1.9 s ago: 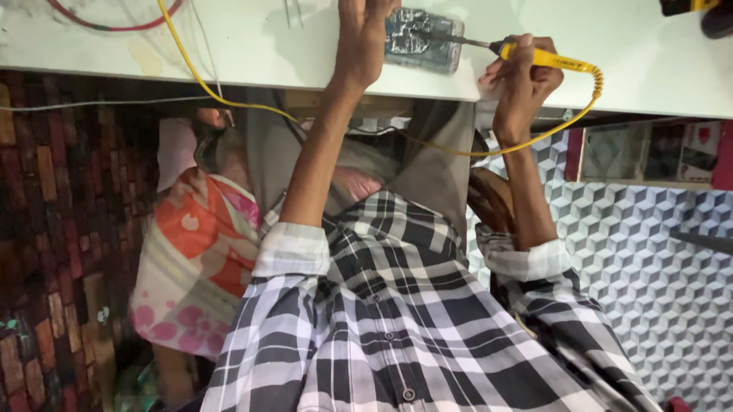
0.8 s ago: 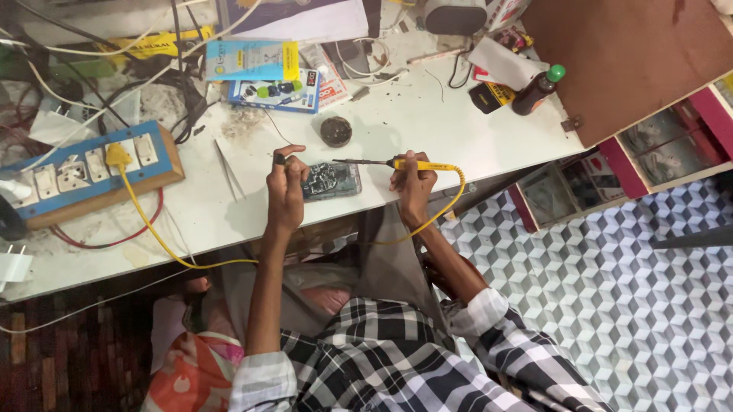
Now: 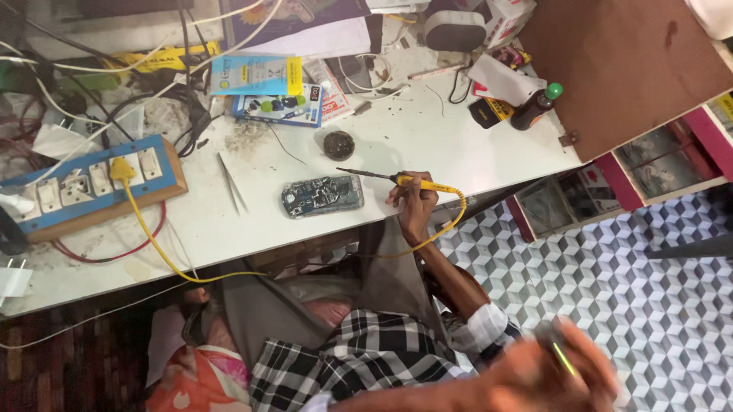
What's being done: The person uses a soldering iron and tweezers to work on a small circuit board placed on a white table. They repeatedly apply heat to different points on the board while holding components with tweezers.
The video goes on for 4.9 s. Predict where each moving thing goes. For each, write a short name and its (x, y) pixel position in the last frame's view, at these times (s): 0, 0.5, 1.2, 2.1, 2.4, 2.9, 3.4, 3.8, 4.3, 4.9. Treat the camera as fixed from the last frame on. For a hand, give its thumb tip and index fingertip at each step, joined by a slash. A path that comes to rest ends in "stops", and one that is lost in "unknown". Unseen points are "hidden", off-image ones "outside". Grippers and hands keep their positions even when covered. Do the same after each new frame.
yellow soldering iron: (409, 182) (411, 182) (412, 182) (409, 185) (409, 185) (410, 180) (409, 201) (409, 187) (410, 185) (415, 181)
green and black blade tool: (564, 358) (316, 279) (255, 188) (277, 185) (267, 183) (271, 169) (267, 188) (268, 183) (269, 183) (275, 177)
left hand: (520, 304)/(546, 315) (271, 280)/(297, 285) (264, 187)/(266, 171) (281, 180)/(287, 166) (271, 174)/(277, 161) (279, 166)/(285, 158) (271, 170)/(278, 163) (276, 179)/(282, 172) (280, 179)/(284, 172) (285, 176)/(290, 169)

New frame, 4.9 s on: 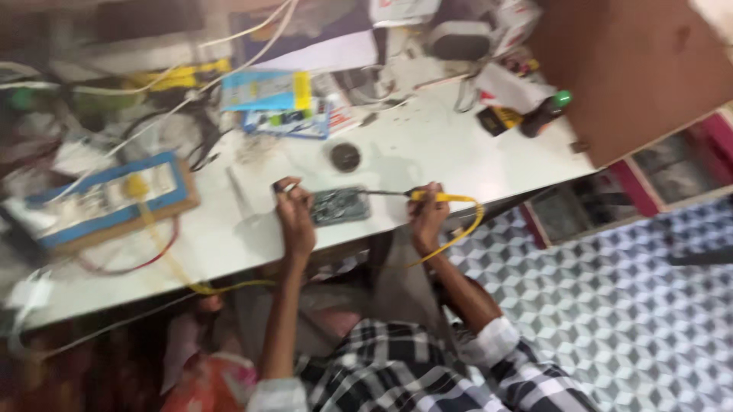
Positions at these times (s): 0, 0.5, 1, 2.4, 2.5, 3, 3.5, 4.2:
yellow soldering iron: (423, 196) (418, 194) (400, 193) (399, 196) (398, 193) (398, 192) (396, 194) (407, 186)
green and black blade tool: (285, 192) (272, 198) (273, 200) (281, 202) (280, 201) (282, 201) (282, 204) (281, 189)
left hand: (295, 192)/(300, 185) (282, 196)/(287, 186) (280, 198)/(285, 190) (284, 199)/(295, 193) (285, 198)/(295, 193) (286, 199)/(294, 192) (288, 198)/(294, 191) (290, 188)/(297, 181)
right hand: (434, 186)/(421, 193) (430, 186)/(417, 195) (409, 182)/(401, 194) (402, 182)/(400, 194) (402, 182)/(397, 193) (402, 179)/(401, 193) (401, 181)/(394, 194) (419, 178)/(407, 188)

